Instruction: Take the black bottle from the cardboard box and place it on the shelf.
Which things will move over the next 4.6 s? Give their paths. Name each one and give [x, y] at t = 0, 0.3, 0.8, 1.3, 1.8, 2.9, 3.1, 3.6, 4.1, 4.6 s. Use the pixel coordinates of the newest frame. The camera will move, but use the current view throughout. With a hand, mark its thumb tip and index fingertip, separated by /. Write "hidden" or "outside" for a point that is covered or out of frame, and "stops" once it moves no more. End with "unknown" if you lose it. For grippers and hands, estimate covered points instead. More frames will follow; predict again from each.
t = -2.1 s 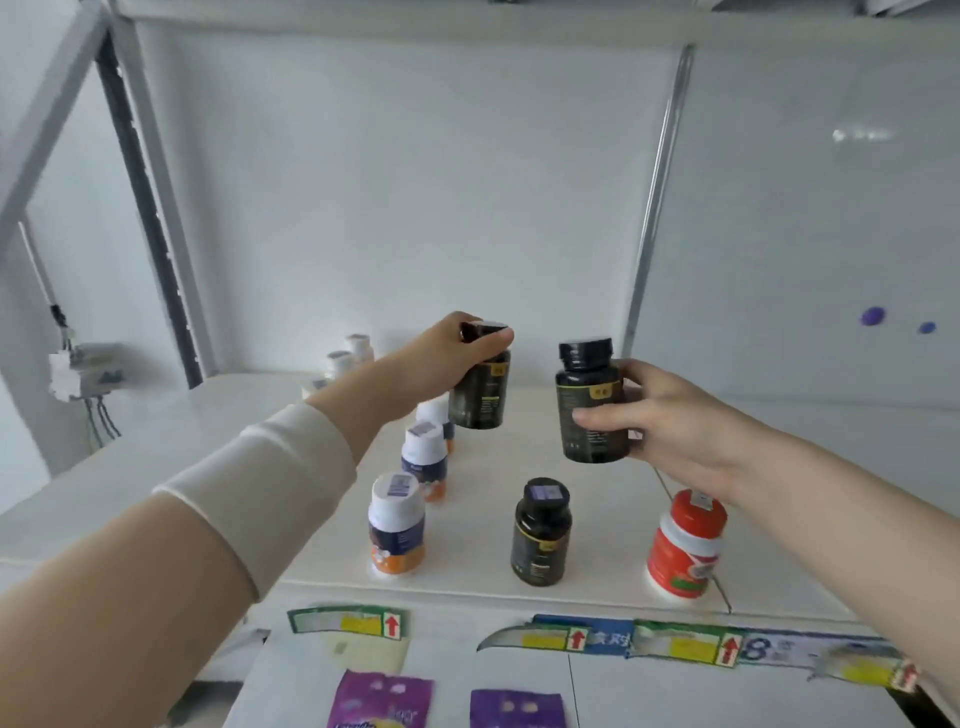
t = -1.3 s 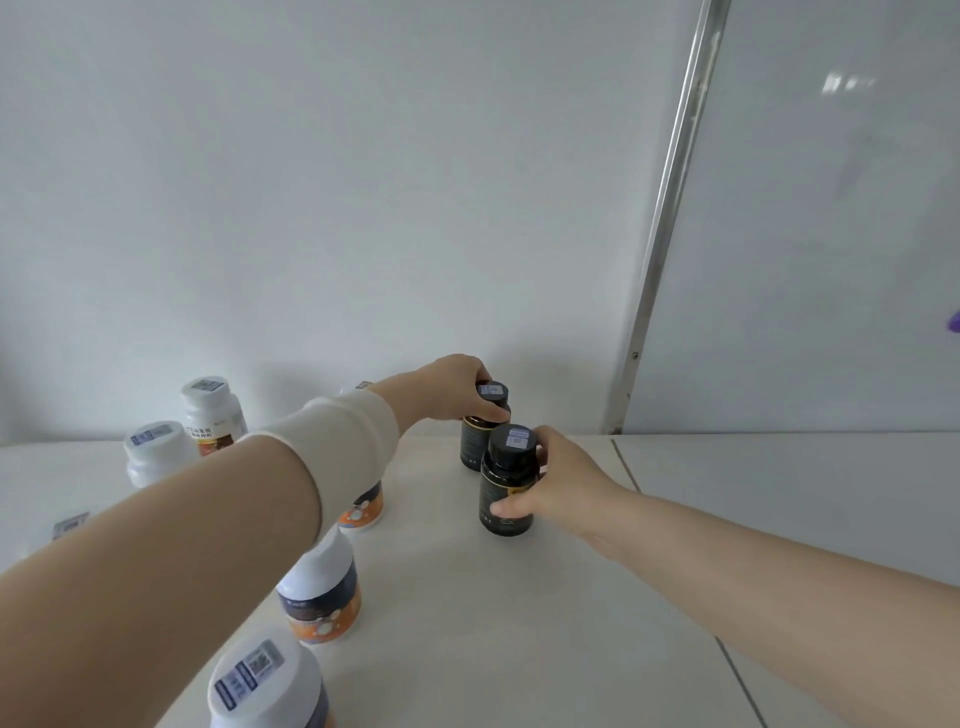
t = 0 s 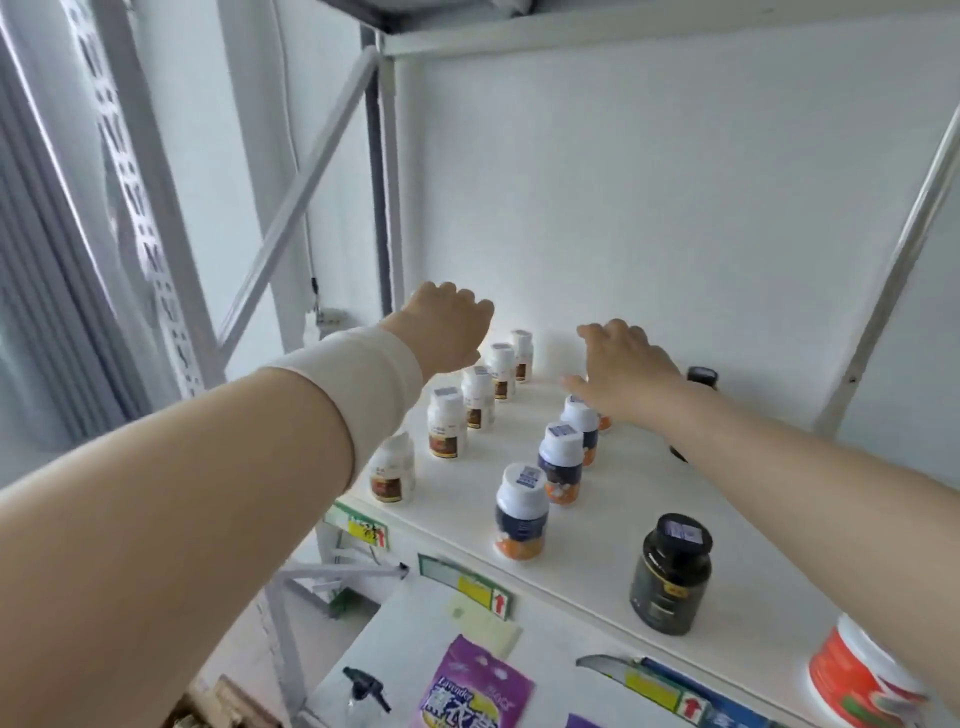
black bottle with gold label: hidden hidden hidden [95, 707] outside outside outside outside [71, 636] [470, 491]
black bottle with gold label: hidden hidden hidden [187, 724] [187, 724] outside [146, 719] [126, 711] [179, 704] [606, 600]
left hand: [479, 335]/[478, 301] [216, 372]/[224, 336] outside [66, 722]/[55, 723] [179, 713]/outside outside outside outside [108, 577]/[129, 585] [495, 420]/[519, 439]
right hand: [561, 366]/[582, 329] [292, 397]/[317, 350] [24, 646]/[48, 593] [116, 702]/[128, 673] outside outside/[147, 724] outside/[127, 700] [102, 708]/[123, 689] [165, 684]/[166, 682] [590, 598]/[564, 553]

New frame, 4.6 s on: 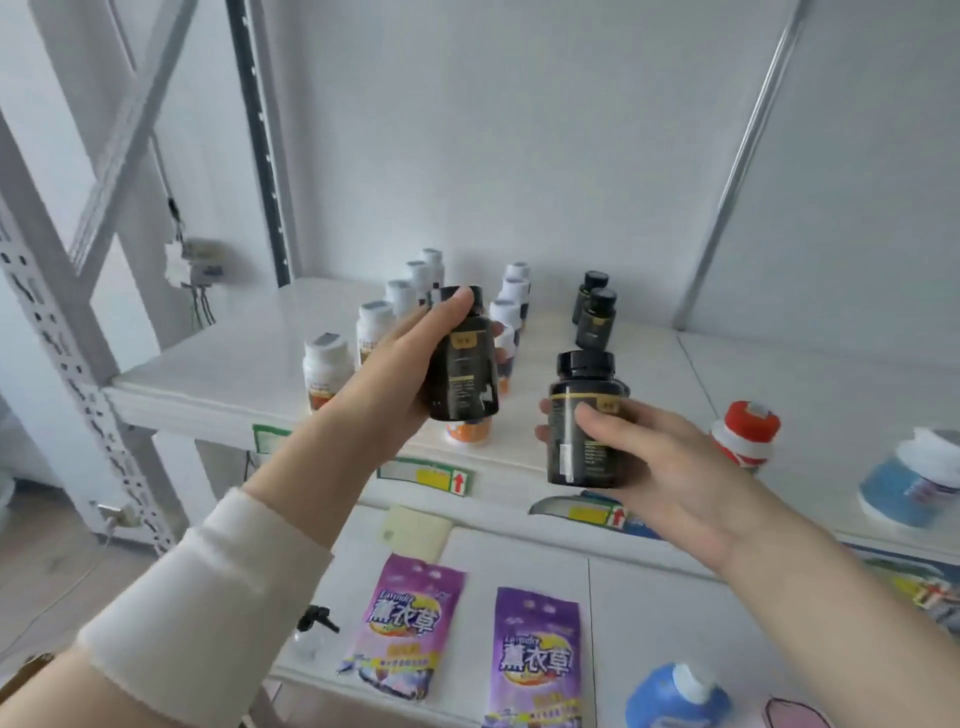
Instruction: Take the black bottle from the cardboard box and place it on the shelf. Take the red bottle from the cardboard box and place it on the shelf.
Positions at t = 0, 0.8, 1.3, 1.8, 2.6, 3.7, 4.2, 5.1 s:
black bottle with gold label: [462, 357] [597, 328] [600, 336] stops
black bottle with gold label: [586, 420] [606, 364] [603, 374] stops
left hand: [472, 296]/[491, 315] [620, 317]/[608, 312] [616, 337]/[609, 322] [581, 296]/[582, 262] outside outside outside outside
right hand: [580, 416]/[543, 401] [592, 376]/[596, 340] [590, 391]/[593, 342] [617, 300]/[636, 289] outside outside outside outside

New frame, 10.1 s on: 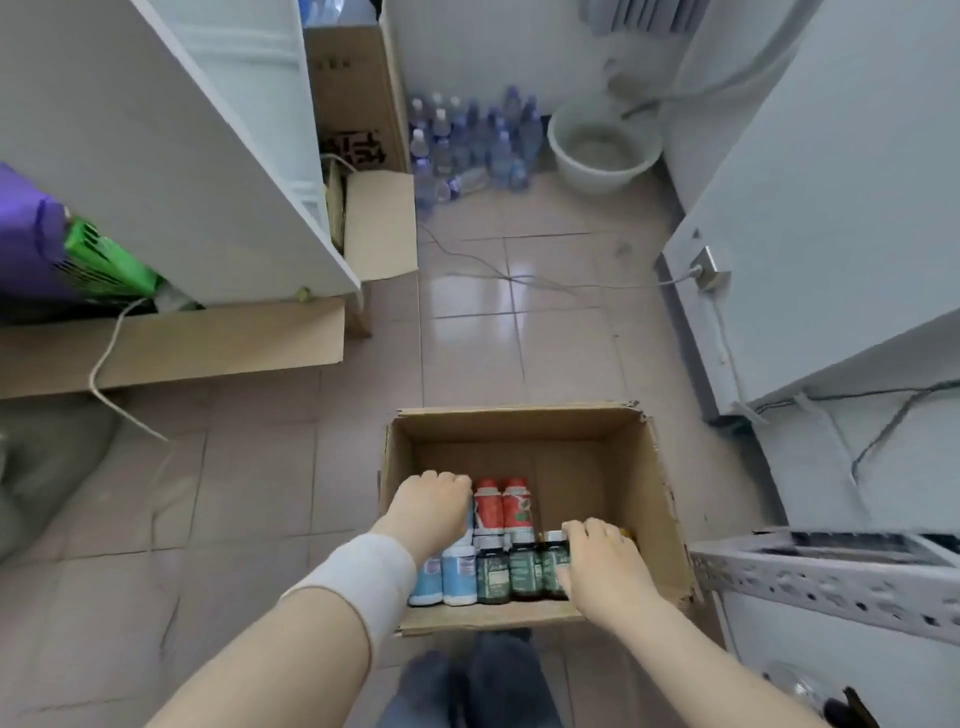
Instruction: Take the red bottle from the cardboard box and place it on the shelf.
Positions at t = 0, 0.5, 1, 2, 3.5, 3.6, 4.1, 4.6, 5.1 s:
red bottle: [487, 506] [489, 511] [499, 504] outside hidden hidden hidden hidden hidden
red bottle: [518, 504] [518, 506] [541, 493] hidden hidden hidden hidden hidden hidden
left hand: [462, 506]/[459, 481] [493, 479]/[488, 467] [505, 481]/[489, 468] unknown
right hand: [553, 554]/[564, 518] [507, 518]/[524, 508] [528, 500]/[553, 488] unknown

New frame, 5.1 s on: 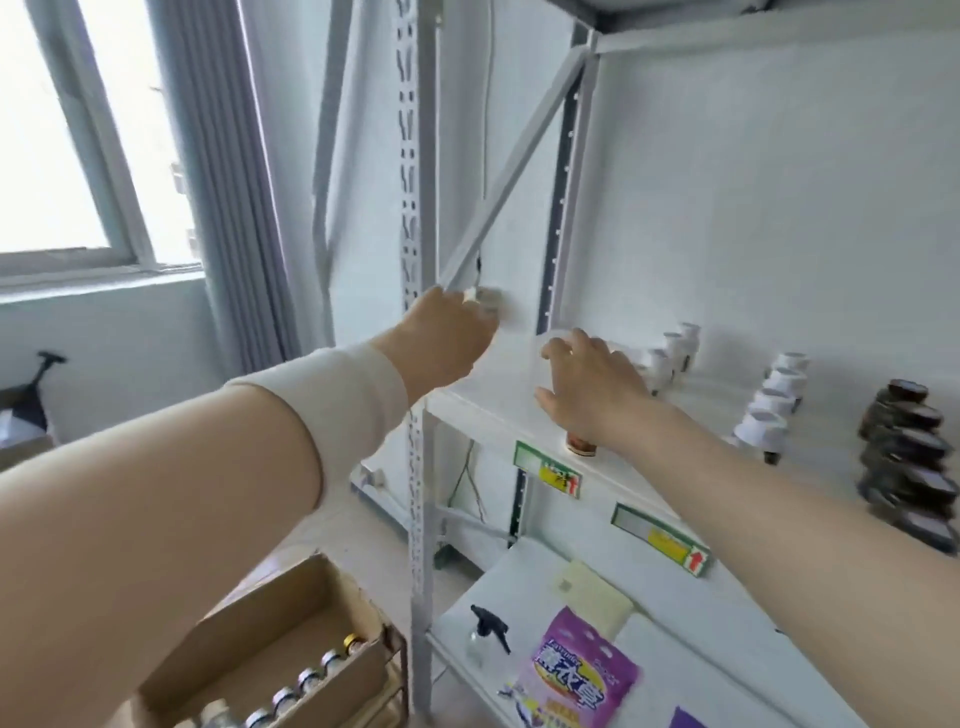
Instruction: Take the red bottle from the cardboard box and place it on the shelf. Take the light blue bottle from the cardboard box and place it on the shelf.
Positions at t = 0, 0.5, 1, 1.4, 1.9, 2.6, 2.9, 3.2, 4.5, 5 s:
light blue bottle with white cap: hidden outside outside outside outside [207, 535] [280, 502] [441, 523] outside outside
light blue bottle with white cap: hidden outside outside outside outside [272, 565] [326, 551] [511, 653] outside outside
left hand: [469, 339]/[483, 308] [136, 518]/[144, 501] [161, 713]/[163, 700] outside outside/[192, 721] [224, 523]/[235, 514] [311, 484]/[325, 488] [475, 477]/[502, 481] outside outside
right hand: [536, 379]/[547, 347] [232, 532]/[246, 507] [225, 696]/[237, 674] outside outside/[213, 721] [257, 554]/[285, 568] [308, 547]/[341, 554] [484, 640]/[510, 628] outside outside

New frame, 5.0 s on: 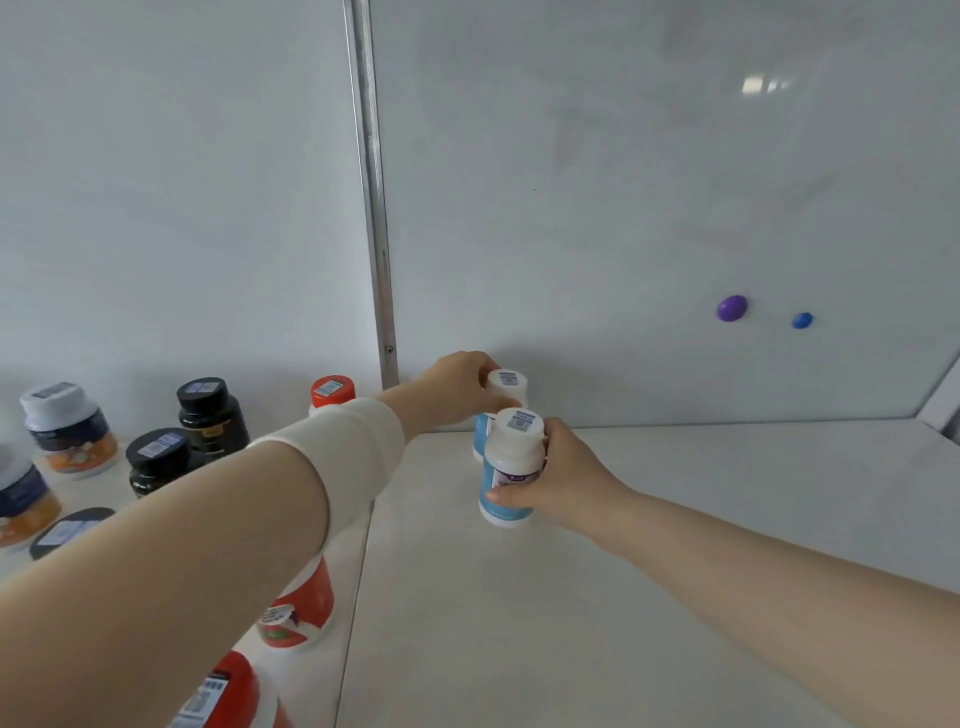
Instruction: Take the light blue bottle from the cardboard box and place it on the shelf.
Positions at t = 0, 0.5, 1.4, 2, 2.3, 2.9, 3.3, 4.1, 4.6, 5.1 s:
light blue bottle with white cap: [511, 467] [507, 469] [518, 444] stops

